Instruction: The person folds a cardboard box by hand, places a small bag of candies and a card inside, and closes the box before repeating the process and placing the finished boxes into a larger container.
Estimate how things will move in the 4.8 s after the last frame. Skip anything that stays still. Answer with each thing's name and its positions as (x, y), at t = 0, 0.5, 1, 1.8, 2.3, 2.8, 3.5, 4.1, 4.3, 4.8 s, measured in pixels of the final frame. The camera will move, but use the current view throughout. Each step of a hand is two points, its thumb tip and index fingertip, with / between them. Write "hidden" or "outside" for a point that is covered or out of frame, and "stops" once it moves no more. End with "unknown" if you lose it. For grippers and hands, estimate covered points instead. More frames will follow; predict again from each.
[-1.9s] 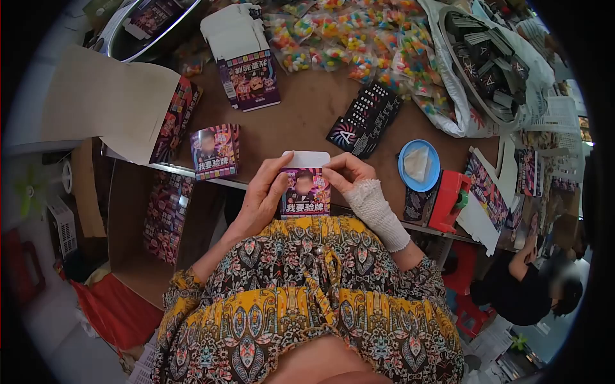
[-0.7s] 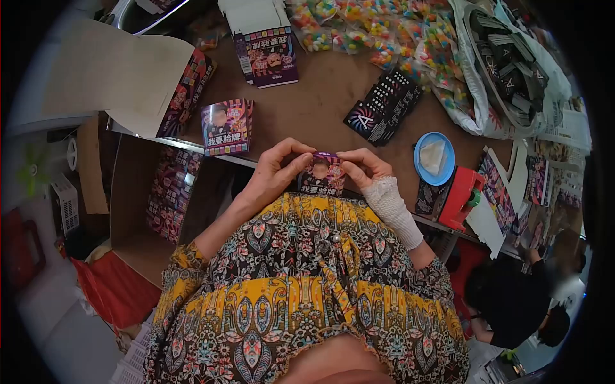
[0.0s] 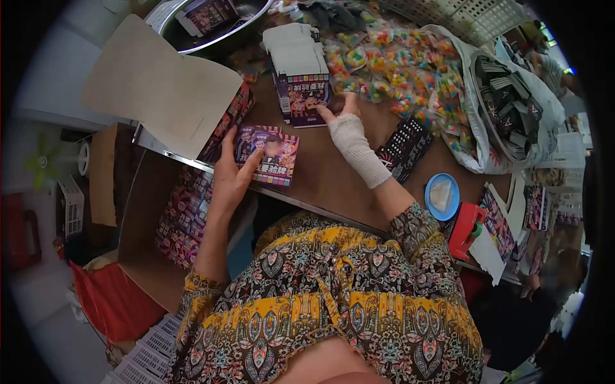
purple printed candy box: (307, 97) (328, 101) (327, 108) (372, 186) (364, 199) (370, 205) (371, 221) (372, 214) (380, 201) (388, 212)
left hand: (261, 152)/(235, 129) (286, 150)/(287, 130) (326, 166)/(332, 146) (353, 184)/(359, 156) (349, 188)/(351, 185) (359, 185)/(360, 169) (359, 199)/(357, 194) (352, 201)/(365, 185) (369, 203)/(390, 180) (364, 209)/(381, 199)
right hand: (323, 105)/(339, 96) (349, 110)/(351, 110) (341, 107)/(350, 105) (382, 167)/(388, 151) (375, 163)/(389, 145) (382, 192)/(387, 180) (389, 204)/(388, 197) (390, 200)/(387, 193) (413, 190)/(413, 181) (400, 182)/(402, 172)

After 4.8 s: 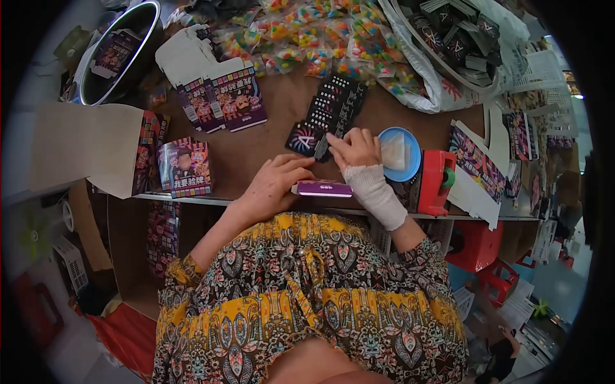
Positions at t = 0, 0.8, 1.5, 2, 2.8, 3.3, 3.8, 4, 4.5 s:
purple printed candy box: (323, 189) (320, 201) (322, 203) (293, 178) (272, 159) (261, 159) (274, 189) (277, 201) (289, 201)
black playing card: (304, 140) (304, 140) (279, 155) (323, 166) (261, 48) (258, 75) (192, 195) (238, 202) (252, 199)
small bag of colorful candies: hidden hidden hidden hidden (305, 35) (311, 65) (285, 155) (312, 155) hidden
left hand: (297, 192)/(311, 176) (293, 203)/(308, 185) (294, 203)/(306, 187) (288, 198)/(294, 178) (268, 186)/(275, 162) (245, 168)/(251, 144) (257, 181)/(267, 170) (263, 190)/(270, 172) (275, 194)/(282, 175)
right hand: (335, 150)/(333, 138) (323, 154)/(325, 147) (308, 152)/(315, 145) (356, 164)/(357, 158) (286, 50)/(294, 46) (285, 77)/(289, 67) (273, 154)/(275, 140) (294, 167)/(303, 151) (302, 169)/(305, 151)

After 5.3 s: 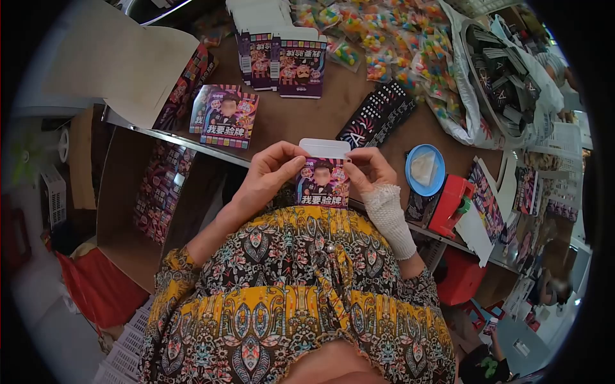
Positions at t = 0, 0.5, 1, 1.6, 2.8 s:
purple printed candy box: (230, 118) (230, 118) (230, 118) (230, 118) (259, 112)
purple printed candy box: (323, 180) (324, 187) (329, 189) (233, 123) (271, 104)
stack of closed purple boxes: (202, 108) (202, 108) (202, 108) (202, 108) (237, 114)
left hand: (300, 160)/(306, 155) (311, 165)/(309, 160) (320, 161)/(314, 164) (219, 114)/(192, 96) (241, 116)/(218, 108)
right hand: (347, 163)/(350, 153) (351, 169)/(350, 159) (356, 170)/(354, 166) (260, 97)/(264, 91) (264, 118)/(277, 88)

